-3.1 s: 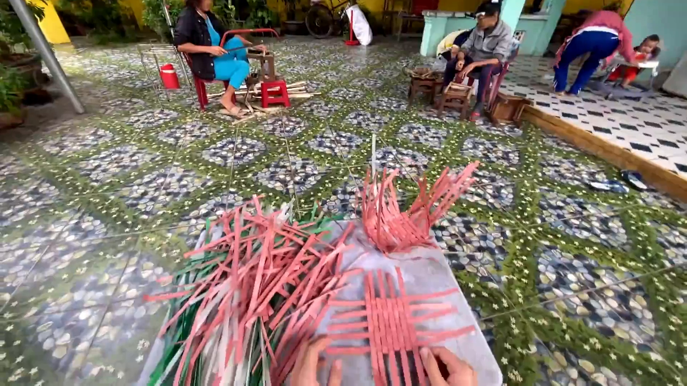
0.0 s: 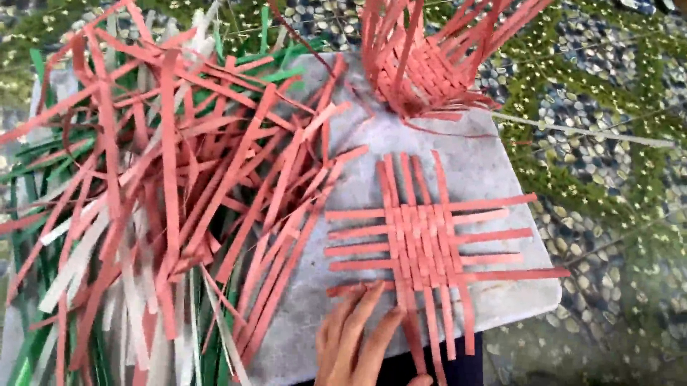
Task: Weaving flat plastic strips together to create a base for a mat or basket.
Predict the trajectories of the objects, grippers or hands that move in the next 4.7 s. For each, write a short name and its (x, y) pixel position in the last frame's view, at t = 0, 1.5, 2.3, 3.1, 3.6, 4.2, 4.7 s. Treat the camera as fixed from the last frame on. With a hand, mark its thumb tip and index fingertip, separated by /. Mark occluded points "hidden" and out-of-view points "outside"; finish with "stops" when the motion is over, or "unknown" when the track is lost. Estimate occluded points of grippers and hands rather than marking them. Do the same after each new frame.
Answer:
flat pink woven strip base: (423, 247) (423, 247) (407, 245) (408, 243) (408, 245) (416, 248) (451, 243)
left hand: (430, 358)/(405, 303) (374, 298)/(370, 269) (358, 276)/(372, 254) (377, 262)/(391, 236) (359, 296)/(375, 269) (369, 297)/(379, 269) (373, 301)/(385, 286)

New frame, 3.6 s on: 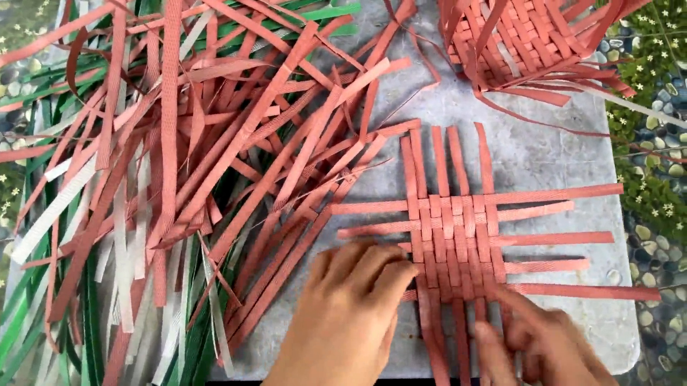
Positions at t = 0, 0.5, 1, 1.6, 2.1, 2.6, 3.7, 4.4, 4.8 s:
flat pink woven strip base: (457, 248) (464, 251) (514, 260) (477, 350) (443, 289) (436, 283) (446, 285) stops
left hand: (385, 300)/(411, 274) (396, 305)/(416, 276) (407, 358)/(432, 349) (415, 356)/(388, 374) (370, 318)/(356, 227) (425, 330)/(380, 304) (384, 321)/(395, 316) (422, 276)/(424, 260) (406, 297)/(418, 285)
right hand: (486, 322)/(494, 290) (516, 320)/(515, 309) (661, 355)/(615, 296) (609, 327)/(605, 286) (433, 310)/(446, 257) (432, 301)/(452, 251) (457, 295)/(418, 271) (442, 311)/(449, 277) (441, 306)/(451, 266)

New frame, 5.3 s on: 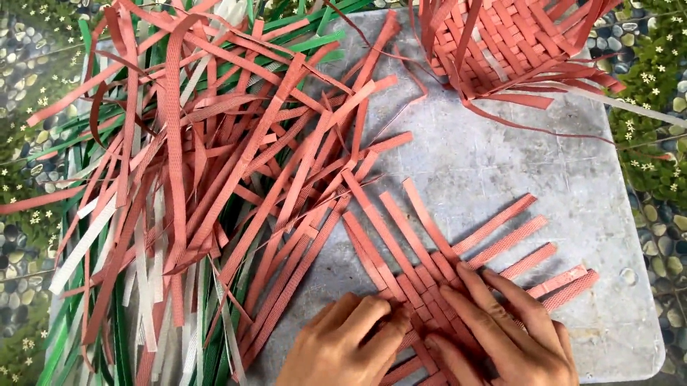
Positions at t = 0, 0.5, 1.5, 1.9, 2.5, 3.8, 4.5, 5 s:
left hand: (398, 327)/(400, 324) (400, 338)/(402, 320) (414, 346)/(415, 321) (390, 330)/(391, 306) (369, 337)/(371, 333) (388, 321)/(384, 316) (399, 336)/(401, 312) (401, 329)/(392, 333)

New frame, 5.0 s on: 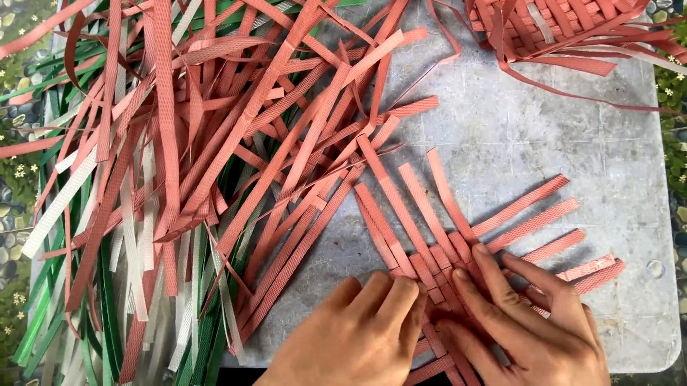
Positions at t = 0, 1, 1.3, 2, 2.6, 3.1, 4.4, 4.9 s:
left hand: (414, 312)/(403, 315) (396, 323)/(391, 332) (411, 316)/(406, 314) (401, 317)/(408, 315) (395, 314)/(397, 319) (424, 310)/(415, 297) (401, 307)/(392, 309) (403, 303)/(383, 308)

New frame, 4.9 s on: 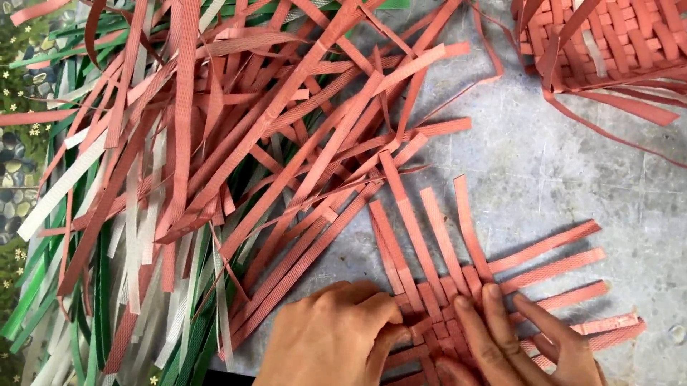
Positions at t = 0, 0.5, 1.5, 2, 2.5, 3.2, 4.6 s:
flat pink woven strip base: (462, 320) (462, 322) (462, 330) (462, 332) (464, 330) (465, 338) (466, 338)
left hand: (404, 330)/(382, 332) (395, 316)/(393, 328) (416, 321)/(406, 337) (419, 321)/(398, 337) (408, 297)/(392, 338) (429, 318)/(435, 322) (425, 321)/(413, 340)
right hand: (448, 351)/(461, 303) (454, 363)/(475, 287) (453, 364)/(489, 287) (451, 365)/(492, 290) (452, 361)/(491, 286) (458, 361)/(494, 285) (463, 376)/(482, 291)

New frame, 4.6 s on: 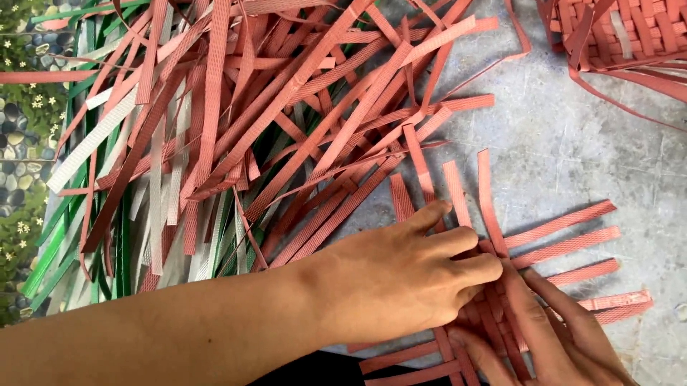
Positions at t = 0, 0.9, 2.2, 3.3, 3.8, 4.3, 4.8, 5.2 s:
flat pink woven strip base: (481, 300) (484, 301) (478, 290) (482, 292) (480, 294) (478, 291) stops
left hand: (442, 283)/(429, 302) (470, 272)/(450, 284) (448, 297)/(433, 338) (469, 309)/(472, 281) (457, 285)/(478, 268) (439, 274)/(469, 263) (443, 279)/(474, 268) (439, 288)/(458, 280)
right hand: (474, 337)/(499, 256) (469, 327)/(504, 270) (486, 323)/(501, 271) (529, 300)/(513, 279) (500, 285)/(508, 282) (516, 262)/(523, 268) (506, 267)/(510, 262) (496, 272)/(491, 255)

